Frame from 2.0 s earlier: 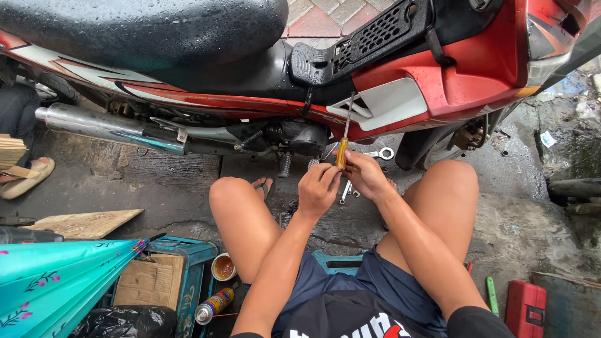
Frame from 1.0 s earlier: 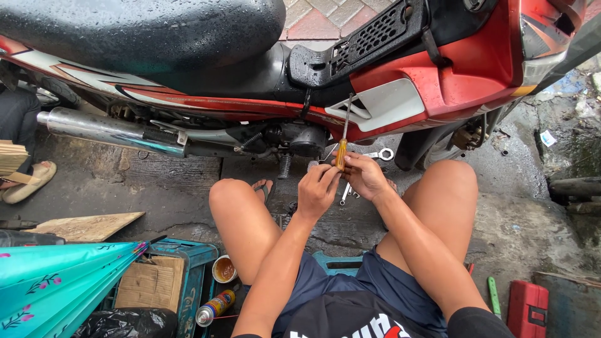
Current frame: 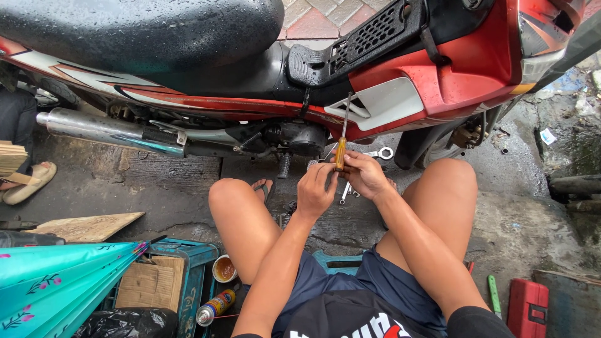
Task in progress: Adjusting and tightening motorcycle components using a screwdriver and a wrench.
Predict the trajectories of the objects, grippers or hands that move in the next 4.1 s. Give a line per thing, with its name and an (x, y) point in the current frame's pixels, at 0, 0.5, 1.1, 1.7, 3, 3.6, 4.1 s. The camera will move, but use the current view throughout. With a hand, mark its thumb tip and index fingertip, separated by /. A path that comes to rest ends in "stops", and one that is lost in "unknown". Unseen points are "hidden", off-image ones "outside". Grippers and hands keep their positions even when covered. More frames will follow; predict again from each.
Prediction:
left hand: (336, 172)/(335, 164) (336, 171)/(333, 170) (337, 172)/(333, 176) (337, 173)/(333, 178) (338, 173)/(334, 168) stops

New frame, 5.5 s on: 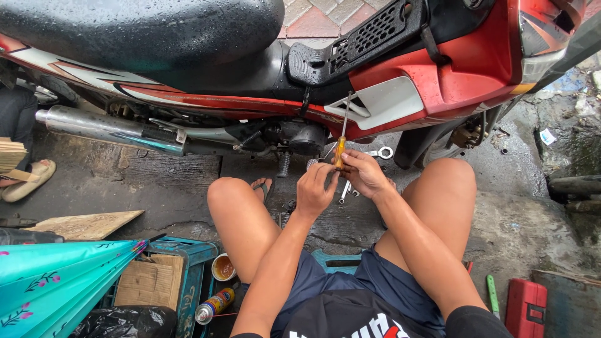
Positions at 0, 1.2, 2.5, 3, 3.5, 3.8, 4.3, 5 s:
left hand: (337, 172)/(335, 168) (340, 173)/(335, 165) (328, 162)/(325, 157) (322, 162)/(324, 162) (331, 126)/(331, 127) (346, 93)/(342, 94) (348, 92)/(348, 96) (348, 93)/(350, 97)

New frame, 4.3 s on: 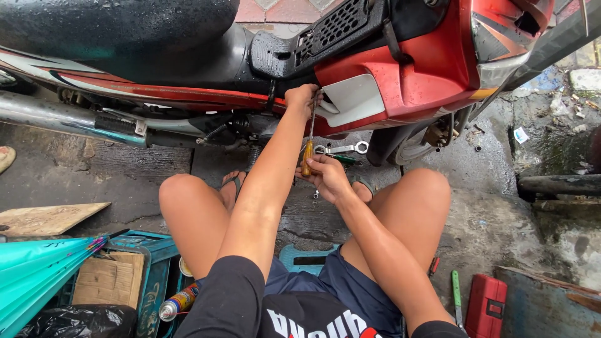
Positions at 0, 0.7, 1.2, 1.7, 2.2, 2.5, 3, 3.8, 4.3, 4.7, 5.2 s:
left hand: (317, 87)/(318, 91) (317, 88)/(319, 92) (316, 89)/(320, 91) (318, 89)/(319, 91) (317, 88)/(321, 91) (314, 87)/(317, 92) (315, 90)/(320, 93) (256, 137)/(258, 135) (259, 131)/(263, 125) stops
right hand: (306, 158)/(305, 159) (311, 157)/(309, 157) (311, 156)/(308, 154) (312, 155)/(307, 155) (313, 156)/(312, 158) (322, 152)/(310, 152) (323, 148)/(313, 150) (303, 143)/(309, 147) (299, 137)/(297, 145) (302, 135)/(297, 142) (302, 136)/(293, 140)

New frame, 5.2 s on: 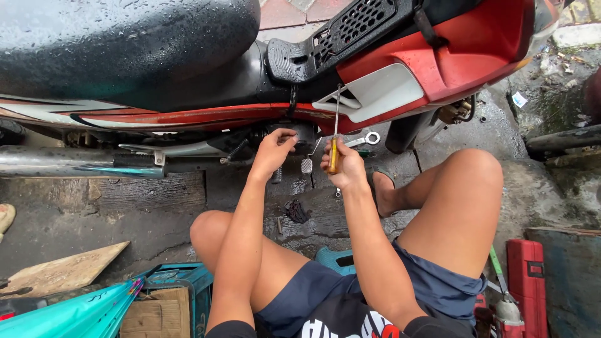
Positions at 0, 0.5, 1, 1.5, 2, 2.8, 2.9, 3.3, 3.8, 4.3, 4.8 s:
left hand: (295, 140)/(295, 134) (293, 140)/(293, 135) (289, 212)/(305, 219) (321, 226)/(315, 213) (320, 215)/(314, 201) (334, 177)/(346, 178) (330, 166)/(349, 173) (337, 156)/(348, 156) (334, 150)/(355, 153) (334, 147)/(348, 151) (337, 143)/(351, 147)
right hand: (338, 136)/(328, 142) (340, 134)/(335, 142) (339, 135)/(340, 144) (338, 136)/(337, 144) (342, 130)/(335, 143) (340, 128)/(333, 135) (339, 130)/(332, 135) (344, 125)/(334, 131) (340, 131)/(333, 132) (333, 135)/(337, 141) (340, 128)/(341, 142)

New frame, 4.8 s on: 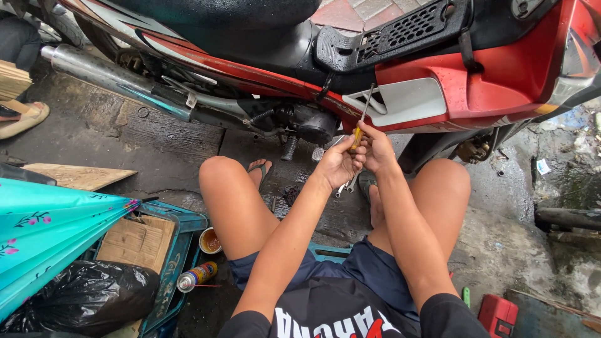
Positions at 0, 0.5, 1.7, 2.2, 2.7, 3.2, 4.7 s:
yellow-handled screwdriver: (362, 122) (361, 122) (357, 130) (356, 122) (386, 126) (389, 122) (391, 121)
left hand: (353, 134)/(364, 142) (356, 133)/(362, 145) (305, 161)/(306, 162) (315, 151)/(315, 152) (331, 105)/(321, 89) (329, 108)/(323, 90) (322, 57)/(315, 59)
right hand: (360, 119)/(357, 133) (363, 118)/(352, 126) (361, 129)/(349, 134) (357, 144)/(360, 149) (386, 146)/(396, 155) (390, 145)/(398, 154) (389, 140)/(407, 151)

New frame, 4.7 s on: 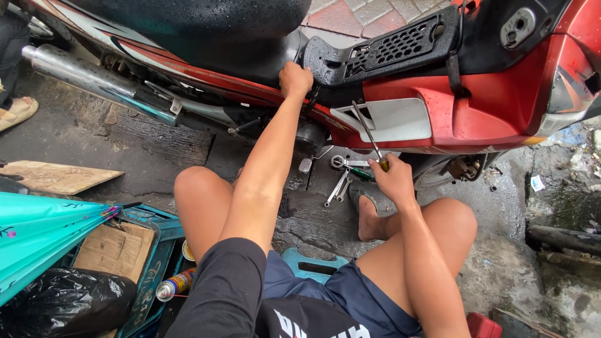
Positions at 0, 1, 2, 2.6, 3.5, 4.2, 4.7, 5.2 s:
left hand: (307, 69)/(301, 70) (305, 70)/(297, 69) (316, 114)/(324, 83) (312, 106)/(319, 70) (319, 113)/(323, 91) (313, 105)/(324, 75) (306, 107)/(312, 79) (274, 154)/(274, 156)
right hand: (370, 160)/(388, 173) (377, 165)/(384, 174) (368, 167)/(377, 176) (367, 162)/(374, 170) (367, 163)/(374, 171) (368, 161)/(376, 169) (368, 164)/(377, 172) (362, 167)/(371, 158)

